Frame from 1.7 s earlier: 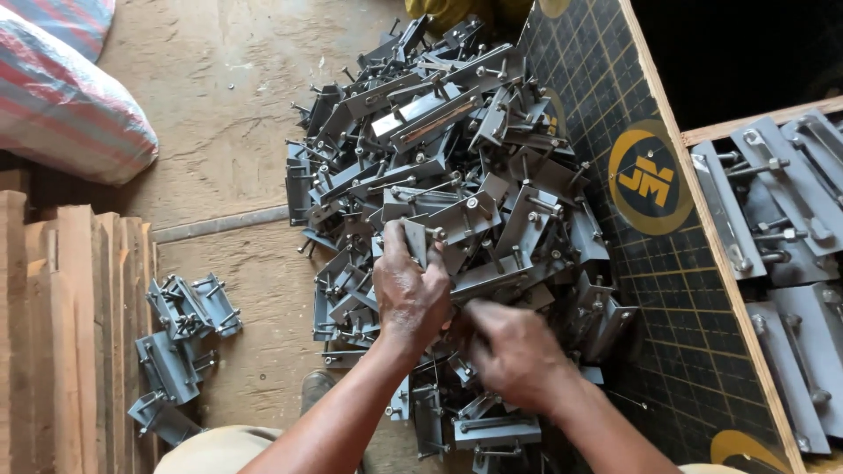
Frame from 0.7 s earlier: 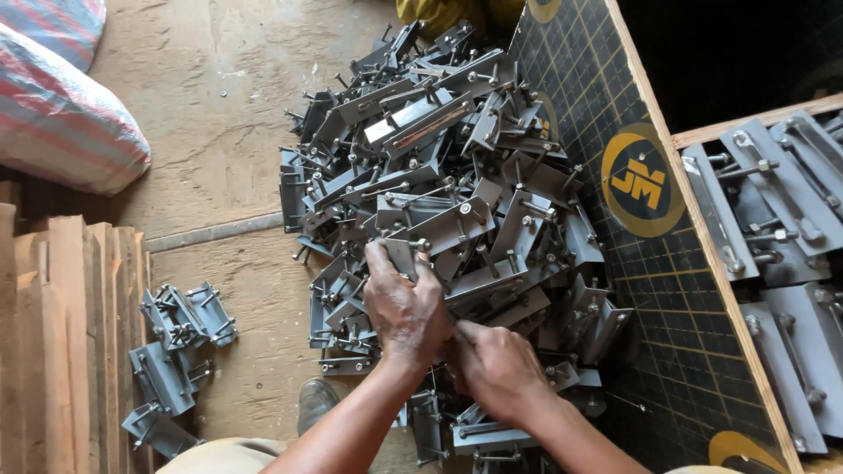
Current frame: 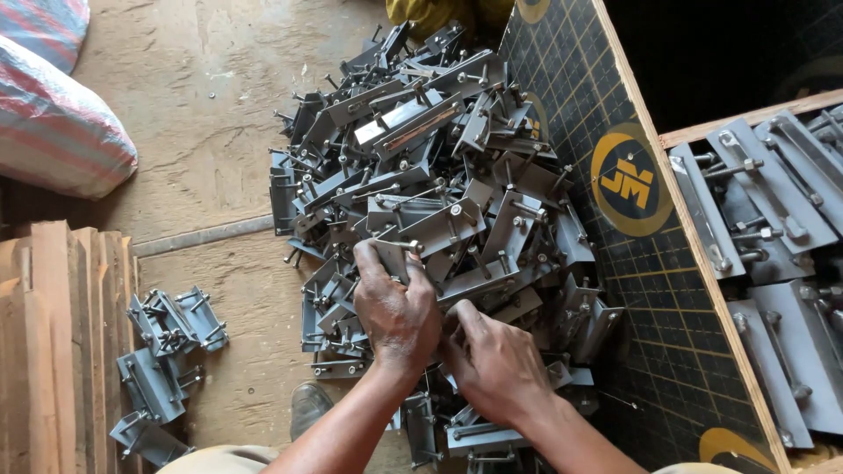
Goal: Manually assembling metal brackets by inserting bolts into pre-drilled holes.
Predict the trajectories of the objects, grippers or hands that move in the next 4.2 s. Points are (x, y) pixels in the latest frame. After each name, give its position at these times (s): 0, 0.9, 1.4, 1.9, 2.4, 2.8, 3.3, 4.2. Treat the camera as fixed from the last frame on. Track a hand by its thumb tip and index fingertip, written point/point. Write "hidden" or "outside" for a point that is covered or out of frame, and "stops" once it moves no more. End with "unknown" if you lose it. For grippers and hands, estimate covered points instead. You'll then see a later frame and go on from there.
grey angle bracket with bolts: (398, 266) (394, 259) (424, 268) (429, 270) (435, 277) (436, 280) (430, 278) (425, 274)
left hand: (406, 255)/(391, 256) (405, 251)/(397, 254) (445, 246)/(410, 228) (453, 259)/(438, 225) (457, 257)/(436, 237) (459, 258)/(433, 238) (452, 254)/(433, 237) (445, 256)/(431, 237)
right hand: (435, 333)/(455, 337) (447, 323)/(446, 341) (470, 294)/(471, 320) (462, 311)/(475, 285) (465, 302)/(461, 323) (464, 304)/(472, 341) (467, 311)/(453, 308) (483, 280)/(469, 311)

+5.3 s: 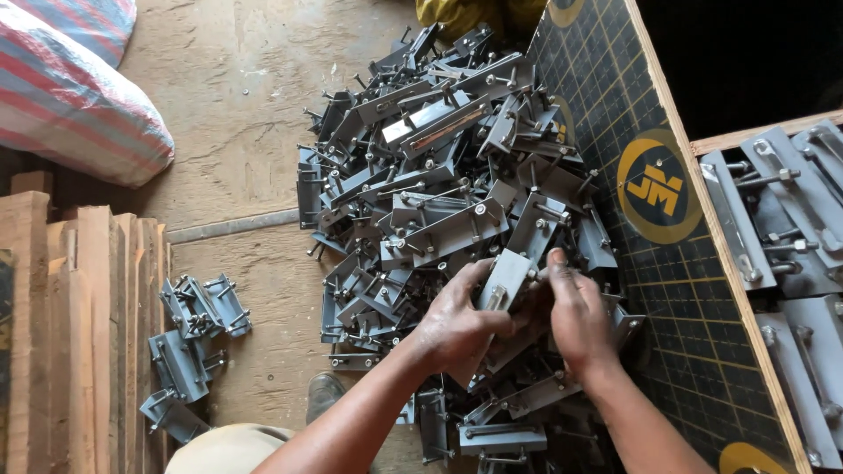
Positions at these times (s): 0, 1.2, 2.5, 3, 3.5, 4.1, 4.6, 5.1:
grey angle bracket with bolts: (493, 305) (460, 312) (231, 335) (225, 357) stops
grey angle bracket with bolts: (404, 411) (404, 411) (404, 411) (406, 377) (370, 378) (449, 375) (461, 375) (467, 369)
left hand: (510, 339)/(511, 280) (405, 285)/(432, 296) (227, 359)/(177, 340) (258, 335)/(234, 330) (206, 335)/(215, 329) outside/(444, 328) (483, 337)/(477, 340) (480, 316)/(494, 328)
right hand: (556, 255)/(528, 287) (494, 320)/(493, 270) (295, 310)/(301, 302) (428, 413)/(399, 396) (379, 384)/(372, 371) (479, 347)/(484, 336) (507, 331)/(496, 324) (517, 306)/(500, 354)

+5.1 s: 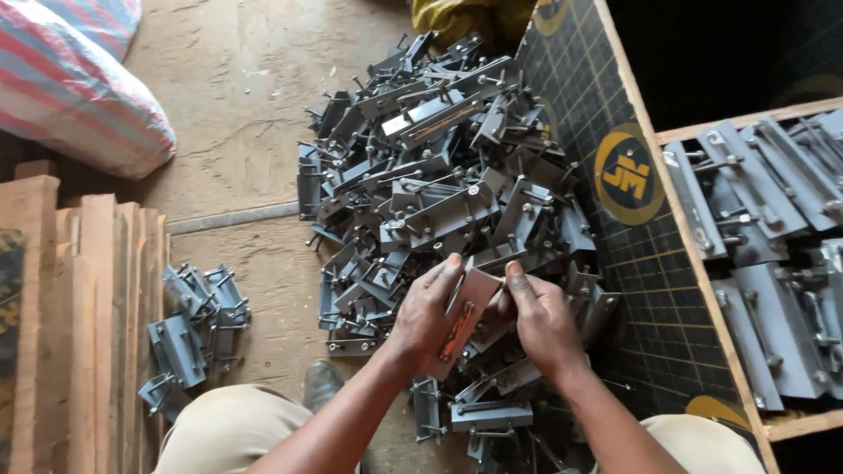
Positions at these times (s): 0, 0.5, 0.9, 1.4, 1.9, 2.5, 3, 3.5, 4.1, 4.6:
left hand: (473, 267)/(486, 282) (458, 253)/(473, 294) (461, 255)/(476, 298) (455, 257)/(467, 294) (468, 255)/(467, 287) (463, 257)/(468, 282) (442, 240)/(475, 281) (457, 286)/(469, 280) (479, 289)/(478, 296) (472, 283)/(470, 292)
right hand: (506, 263)/(491, 309) (498, 271)/(483, 304) (518, 269)/(500, 303) (492, 285)/(493, 284) (502, 268)/(486, 310) (499, 272)/(485, 300) (516, 261)/(492, 289) (486, 285)/(482, 275) (499, 275)/(487, 305) (482, 288)/(479, 290)

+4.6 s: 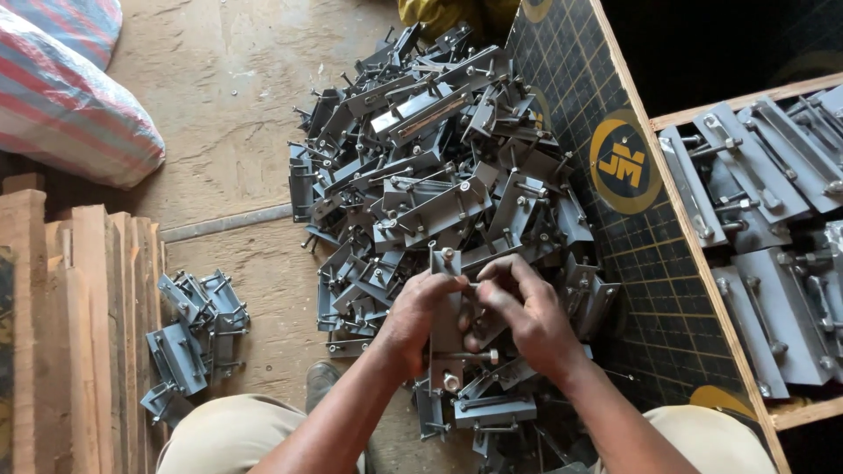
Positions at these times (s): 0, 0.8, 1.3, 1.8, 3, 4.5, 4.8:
grey angle bracket with bolts: (447, 323) (447, 320) (447, 323) (417, 295) (425, 297) (415, 308) (412, 309)
left hand: (466, 280)/(465, 289) (469, 282)/(470, 286) (470, 286)/(470, 287) (424, 252)/(425, 255) (431, 257)/(432, 260) (422, 262)/(418, 270) (402, 264)/(403, 266)
right hand: (477, 284)/(475, 287) (465, 291)/(470, 293) (472, 291)/(485, 284) (469, 320)/(468, 306) (465, 301)/(471, 333) (461, 319)/(467, 315) (439, 330)/(454, 334)

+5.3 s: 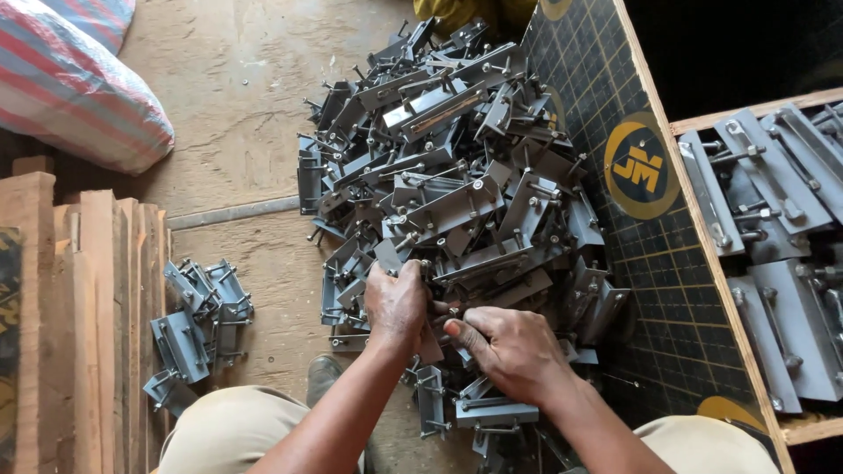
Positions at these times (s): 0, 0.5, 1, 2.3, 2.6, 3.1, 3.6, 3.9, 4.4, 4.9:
grey angle bracket with bolts: (421, 311) (420, 311) (423, 313) (426, 310) (425, 310) (432, 312) (466, 301) (451, 294) (223, 230) (175, 287)
left hand: (411, 266)/(410, 270) (409, 266)/(392, 262) (414, 272)/(409, 281) (415, 266)/(419, 263) (416, 264)/(422, 264) (422, 264)/(430, 261) (452, 256)/(458, 270) (422, 279)/(434, 265) (203, 253)/(184, 226) (196, 298)/(153, 304)
right hand: (451, 327)/(460, 334) (450, 342)/(451, 327) (446, 331)/(476, 348) (447, 333)/(436, 319) (449, 336)/(439, 304) (444, 330)/(481, 339) (469, 308)/(482, 268) (455, 302)/(460, 271) (237, 279)/(248, 226) (180, 321)/(171, 282)

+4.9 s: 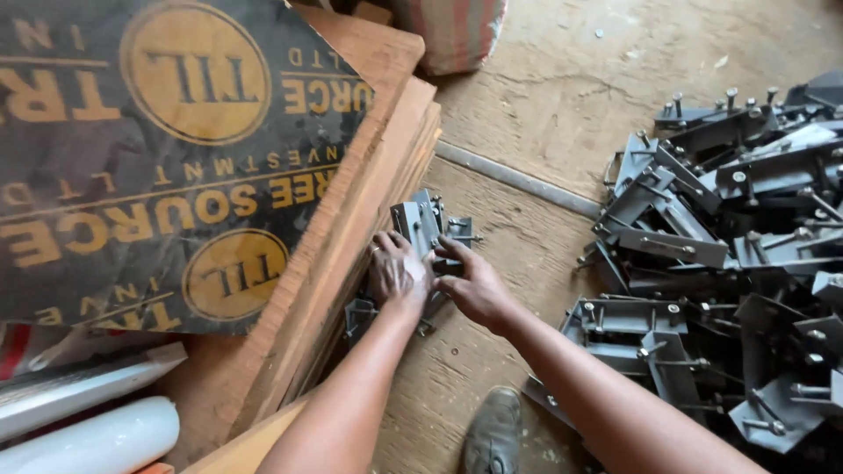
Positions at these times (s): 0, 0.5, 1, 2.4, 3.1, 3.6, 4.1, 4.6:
grey angle bracket with bolts: (418, 229) (424, 247) (424, 264) stops
left hand: (433, 256)/(392, 235) (484, 290)/(461, 284) outside/(829, 468) outside outside outside outside outside
right hand: (431, 287)/(436, 233) (575, 402)/(564, 378) outside outside outside outside outside outside

